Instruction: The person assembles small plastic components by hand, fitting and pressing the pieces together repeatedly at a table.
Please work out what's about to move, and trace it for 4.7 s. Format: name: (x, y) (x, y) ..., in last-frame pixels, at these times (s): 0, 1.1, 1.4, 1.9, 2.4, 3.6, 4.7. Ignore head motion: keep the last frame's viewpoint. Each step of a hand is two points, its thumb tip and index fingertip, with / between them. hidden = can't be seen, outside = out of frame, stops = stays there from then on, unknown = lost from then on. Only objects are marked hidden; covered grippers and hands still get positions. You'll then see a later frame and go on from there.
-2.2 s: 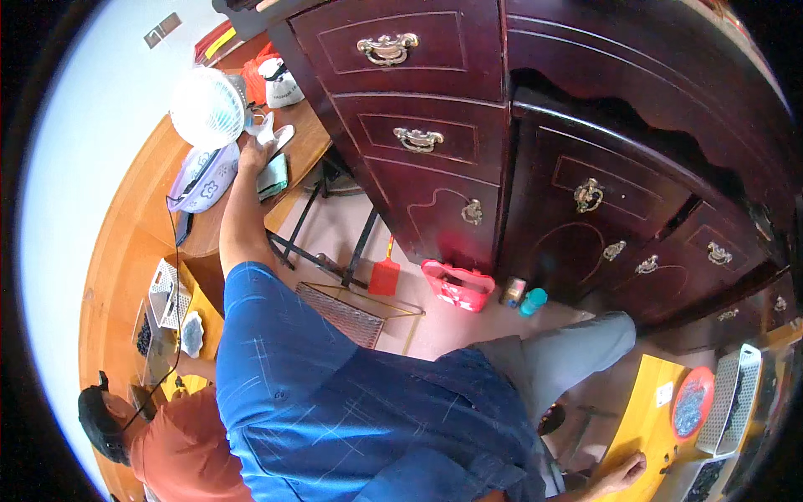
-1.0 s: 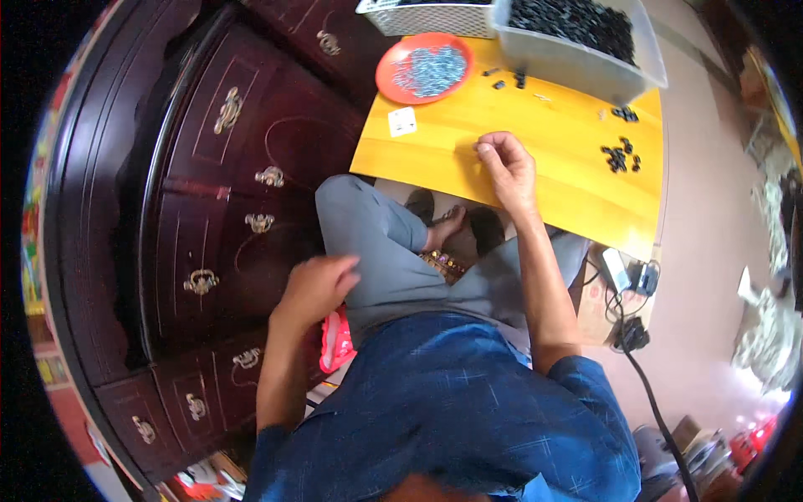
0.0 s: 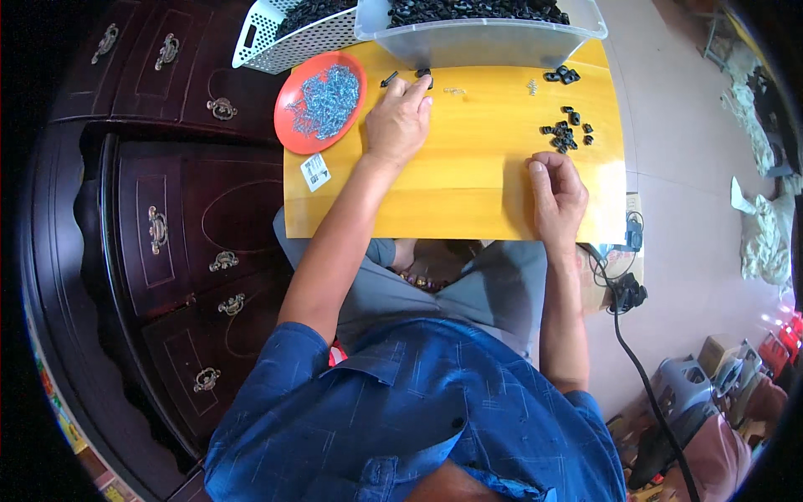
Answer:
small black plastic piece: (430, 84) (434, 173) (409, 164) (409, 160) (408, 159) (418, 176) (420, 177)
small metal spring: (452, 90) (452, 90) (452, 90) (461, 128) (470, 172) (426, 182) (420, 176)
left hand: (428, 102)/(427, 81) (435, 175)/(440, 157) (407, 166)/(416, 149) (405, 164)/(408, 150) (410, 160)/(417, 147) (417, 171)/(418, 162) (425, 178)/(426, 170)
right hand: (536, 164)/(536, 162) (569, 116)/(572, 107) (487, 96)/(487, 84) (468, 91)/(473, 86) (483, 169)/(484, 159) (440, 174)/(441, 172) (590, 138)/(595, 133)

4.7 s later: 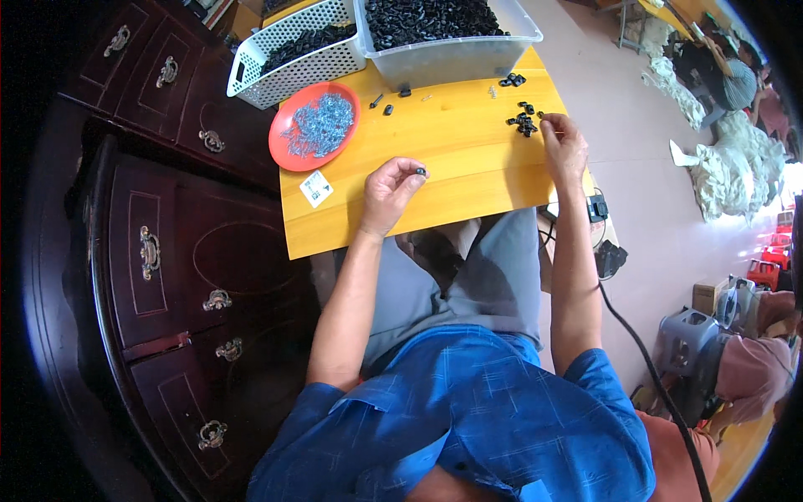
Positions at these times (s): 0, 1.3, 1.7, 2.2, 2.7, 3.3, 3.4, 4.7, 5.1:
small black plastic piece: hidden (526, 151) (447, 163) (438, 160) (433, 164) (431, 168) stops
right hand: (544, 122)/(546, 119) (534, 148)/(532, 146) (455, 161)/(451, 155) (447, 161)/(442, 153) (438, 165)/(436, 157) (439, 167)/(437, 159) (438, 167)/(437, 161) (427, 180)/(429, 178) (433, 170)/(431, 176)

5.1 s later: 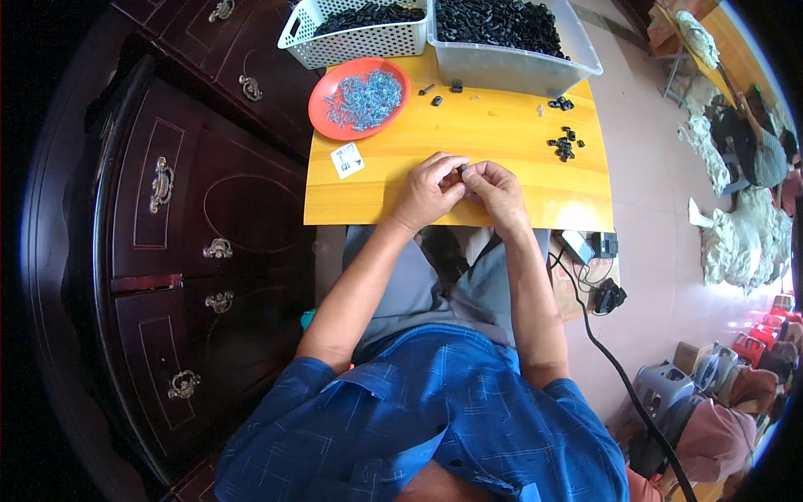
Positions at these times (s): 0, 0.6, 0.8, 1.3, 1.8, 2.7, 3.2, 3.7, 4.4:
small black plastic piece: (460, 169) (457, 169) (459, 171) (472, 144) hidden hidden hidden hidden hidden
small black plastic piece: (462, 169) (460, 170) (462, 172) (473, 144) hidden hidden hidden hidden hidden
small black plastic piece: (437, 100) (437, 100) (437, 100) (437, 100) (437, 100) (447, 136) (453, 159) (448, 160) (440, 152)
left hand: (464, 184)/(468, 160) (465, 179)/(461, 167) (465, 180)/(462, 167) (467, 183)/(465, 155) (462, 176)/(462, 163) (457, 172)/(461, 159) (455, 167)/(452, 153) (448, 165)/(445, 160) (440, 156)/(437, 152)
right hand: (468, 170)/(464, 175) (479, 170)/(460, 173) (480, 170)/(460, 173) (473, 145)/(471, 150) (429, 15)/outside (444, 116)/(452, 115) (460, 160)/(458, 161) (462, 134)/(464, 131) (477, 115)/(481, 113)

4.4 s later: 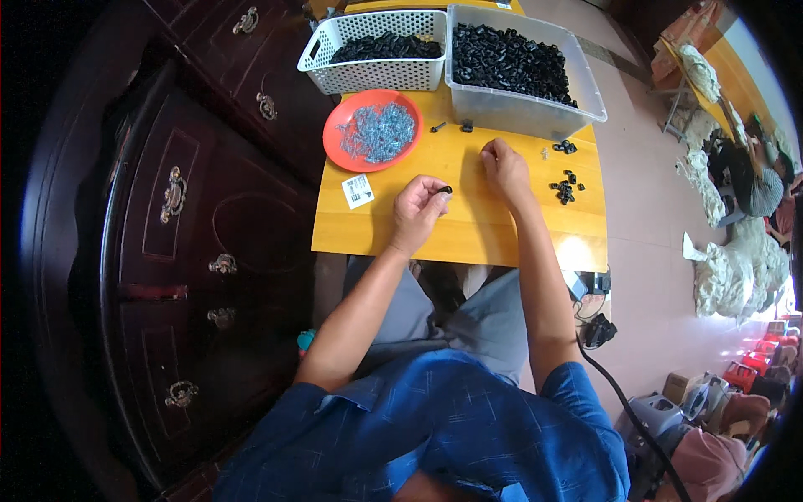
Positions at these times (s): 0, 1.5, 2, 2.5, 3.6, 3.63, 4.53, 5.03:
small black plastic piece: (447, 190) (450, 206) (449, 199) (446, 195) (453, 195) (452, 196) (455, 200) (457, 202)
small metal spring: (482, 153) (461, 211) (456, 200) (454, 197) hidden hidden hidden hidden
small black plastic piece: (581, 187) (581, 187) (581, 187) hidden (461, 195) (460, 195) (458, 201) (458, 203)
left hand: (447, 194)/(444, 190) (457, 208)/(456, 203) (452, 203)/(451, 200) (451, 200)/(451, 197) (448, 200)/(454, 191) (448, 200)/(455, 191) (450, 201)/(456, 195) (451, 201)/(458, 198)
right hand: (483, 155)/(488, 152) (466, 201)/(470, 210) (589, 182)/(592, 180) (583, 187)/(588, 187) (467, 197)/(465, 193) (467, 197)/(464, 193) (463, 201)/(468, 202) (462, 204)/(464, 207)

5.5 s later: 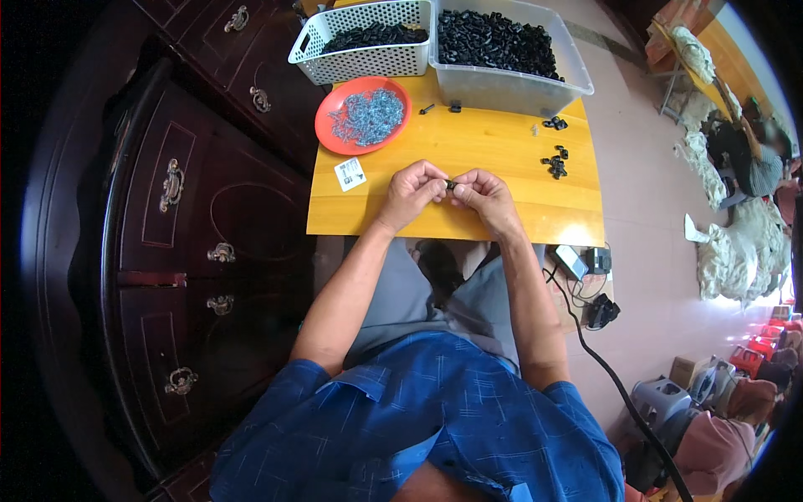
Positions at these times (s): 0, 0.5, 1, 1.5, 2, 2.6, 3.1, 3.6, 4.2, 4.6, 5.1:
left hand: (443, 183)/(444, 180) (442, 185)/(443, 184) (443, 183)/(446, 182) (449, 192)/(448, 162) (443, 187)/(445, 176) stops
right hand: (457, 186)/(456, 184) (452, 188)/(458, 190) (448, 188)/(449, 190) (451, 182)/(449, 185) (470, 172)/(453, 175) (463, 174)/(454, 175) (447, 132)/(449, 136) (429, 62)/(432, 51) (533, 133)/(538, 126) (536, 133)/(542, 134) (499, 153)/(501, 148)

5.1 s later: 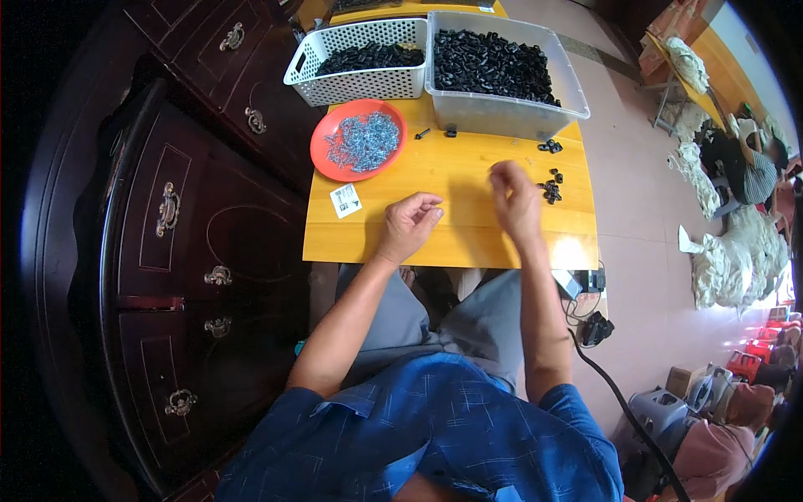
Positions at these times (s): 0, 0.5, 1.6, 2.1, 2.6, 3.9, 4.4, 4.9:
small black plastic piece: (558, 178) (558, 178) (557, 176) (563, 190) (459, 209) (454, 207) (457, 204) (445, 210)
right hand: (494, 179)/(496, 174) (450, 213)/(455, 205) (558, 173)/(566, 174) (563, 187)/(564, 184) (462, 212)/(462, 202) (459, 205)/(455, 201) (461, 200)/(459, 201) (448, 208)/(449, 207)

